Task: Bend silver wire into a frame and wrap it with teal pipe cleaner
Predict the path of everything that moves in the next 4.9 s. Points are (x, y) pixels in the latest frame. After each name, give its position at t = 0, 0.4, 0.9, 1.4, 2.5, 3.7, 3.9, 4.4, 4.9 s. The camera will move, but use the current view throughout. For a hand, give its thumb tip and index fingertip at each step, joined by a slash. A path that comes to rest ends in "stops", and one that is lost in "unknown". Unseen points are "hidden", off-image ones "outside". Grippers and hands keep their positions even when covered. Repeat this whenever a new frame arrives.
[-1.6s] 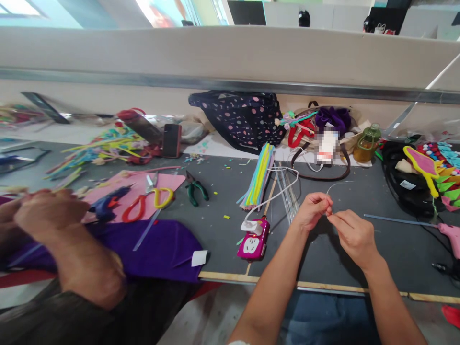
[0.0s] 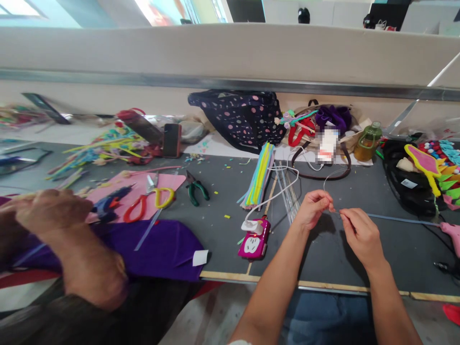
left hand: (330, 201)/(329, 202) (330, 200)/(329, 202) (333, 203)/(330, 202) (332, 202)/(329, 202) (333, 204)/(329, 202) (333, 202)/(328, 201) (330, 200)/(326, 199) (327, 193)/(325, 193) (327, 192)/(325, 192)
right hand: (345, 219)/(338, 215) (346, 220)/(339, 216) (347, 218)/(341, 216) (347, 217)/(341, 215) (343, 216)/(341, 217) (344, 213)/(343, 214) (343, 217)/(342, 217) (340, 224)/(339, 222) (337, 229)/(335, 229)

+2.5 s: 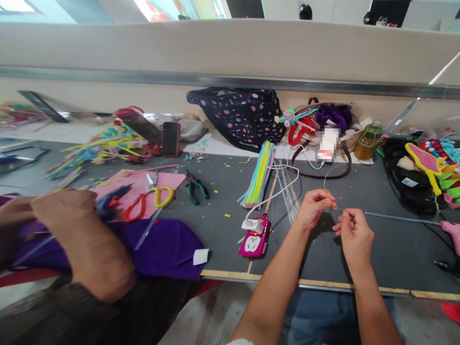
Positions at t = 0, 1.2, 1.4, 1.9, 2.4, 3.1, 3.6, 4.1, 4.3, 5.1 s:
left hand: (334, 202)/(330, 201) (333, 200)/(329, 200) (331, 199)/(327, 198) (327, 192)/(325, 192) (327, 191)/(326, 191) (340, 200)/(338, 197) stops
right hand: (344, 215)/(342, 216) (345, 212)/(344, 213) (343, 216)/(343, 215) (340, 223)/(339, 221) (338, 227)/(336, 228) (337, 222)/(335, 224) (334, 226)/(333, 224) (337, 226)/(331, 225) (338, 227)/(331, 226) (340, 229)/(333, 223)

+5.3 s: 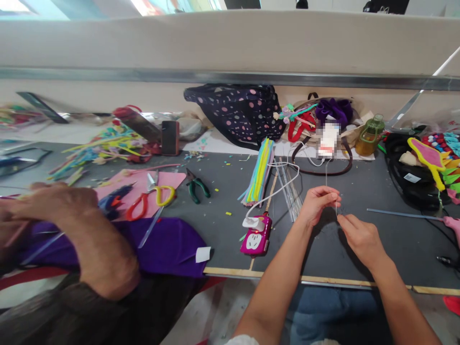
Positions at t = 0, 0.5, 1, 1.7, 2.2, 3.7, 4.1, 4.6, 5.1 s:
thin silver wire: (332, 195) (335, 196) (335, 196) (330, 192) (331, 189) (346, 201) (343, 200) (347, 203) (347, 203)
left hand: (339, 195)/(337, 194) (344, 202)/(341, 201) (344, 203)/(341, 202) (337, 191)/(333, 190) (339, 188)/(334, 186) (356, 214)/(352, 203) (357, 212)/(352, 198) (358, 212)/(352, 208) (359, 213)/(354, 208)
right hand: (346, 225)/(336, 219) (346, 225)/(340, 226) (347, 225)/(340, 225) (351, 208)/(351, 206) (352, 212)/(351, 211) (367, 181)/(363, 183) (370, 179)/(365, 179) (360, 184)/(357, 184) (362, 182)/(358, 182)

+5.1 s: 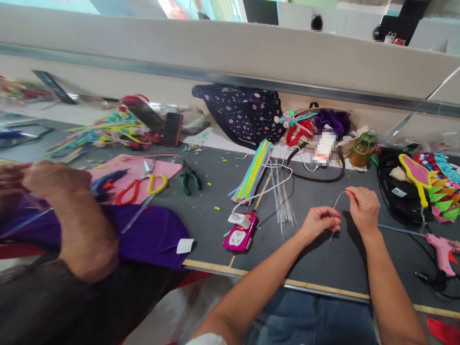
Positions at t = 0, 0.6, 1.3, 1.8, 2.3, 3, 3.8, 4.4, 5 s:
thin silver wire: (333, 211) (333, 213) (333, 214) (332, 213) (330, 210) (318, 217) (319, 216) (324, 217) (309, 214)
left hand: (342, 222)/(339, 217) (342, 222)/(338, 214) (341, 224)/(337, 218) (341, 222)/(336, 217) (338, 219)/(333, 214) (323, 199)/(326, 203) (321, 198)/(326, 199) (321, 199)/(321, 198) (311, 192)/(309, 193)
right hand: (349, 192)/(346, 192) (348, 195)/(344, 188) (348, 197)/(344, 192) (349, 196)/(344, 192) (351, 192)/(346, 191) (341, 194)/(338, 196) (341, 196)/(338, 194) (343, 194)/(344, 188) (313, 219)/(315, 223)

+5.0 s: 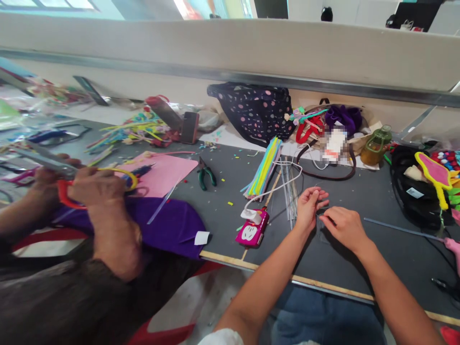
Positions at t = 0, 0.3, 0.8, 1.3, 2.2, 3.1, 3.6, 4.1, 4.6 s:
thin silver wire: (319, 212) (318, 211) (348, 198) (349, 199) (324, 224) stops
left hand: (321, 190)/(320, 190) (322, 190)/(321, 191) (323, 192)/(324, 192) (324, 198)/(325, 192) (331, 246)/(332, 241) (328, 248)/(326, 241) (328, 247)/(327, 241) (327, 247)/(325, 240) (323, 212)/(323, 211)
right hand: (324, 217)/(325, 221) (321, 217)/(321, 218) (349, 204)/(348, 207) (362, 213)/(363, 221) (353, 247)/(348, 235) (347, 251)/(347, 253) (346, 252)/(342, 253) (344, 254)/(342, 254) (359, 217)/(354, 216)

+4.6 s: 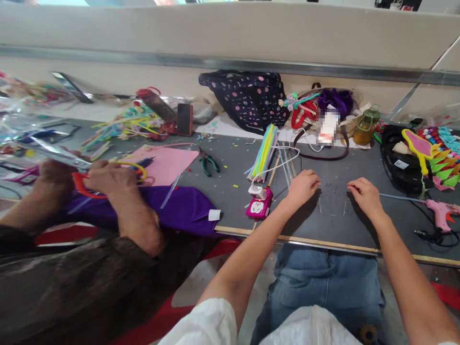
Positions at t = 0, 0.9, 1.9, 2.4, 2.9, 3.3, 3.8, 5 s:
left hand: (318, 184)/(319, 185) (319, 175)/(319, 177) (331, 178)/(329, 181) (329, 208)/(330, 208) (339, 232)/(337, 223) (337, 232)/(336, 225) (336, 230)/(335, 221) (334, 235)/(333, 226)
right hand: (350, 186)/(346, 187) (340, 177)/(336, 179) (341, 180)/(338, 180) (355, 201)/(350, 198) (348, 208)/(344, 203) (351, 202)/(346, 198) (353, 186)/(349, 186) (332, 178)/(331, 181)

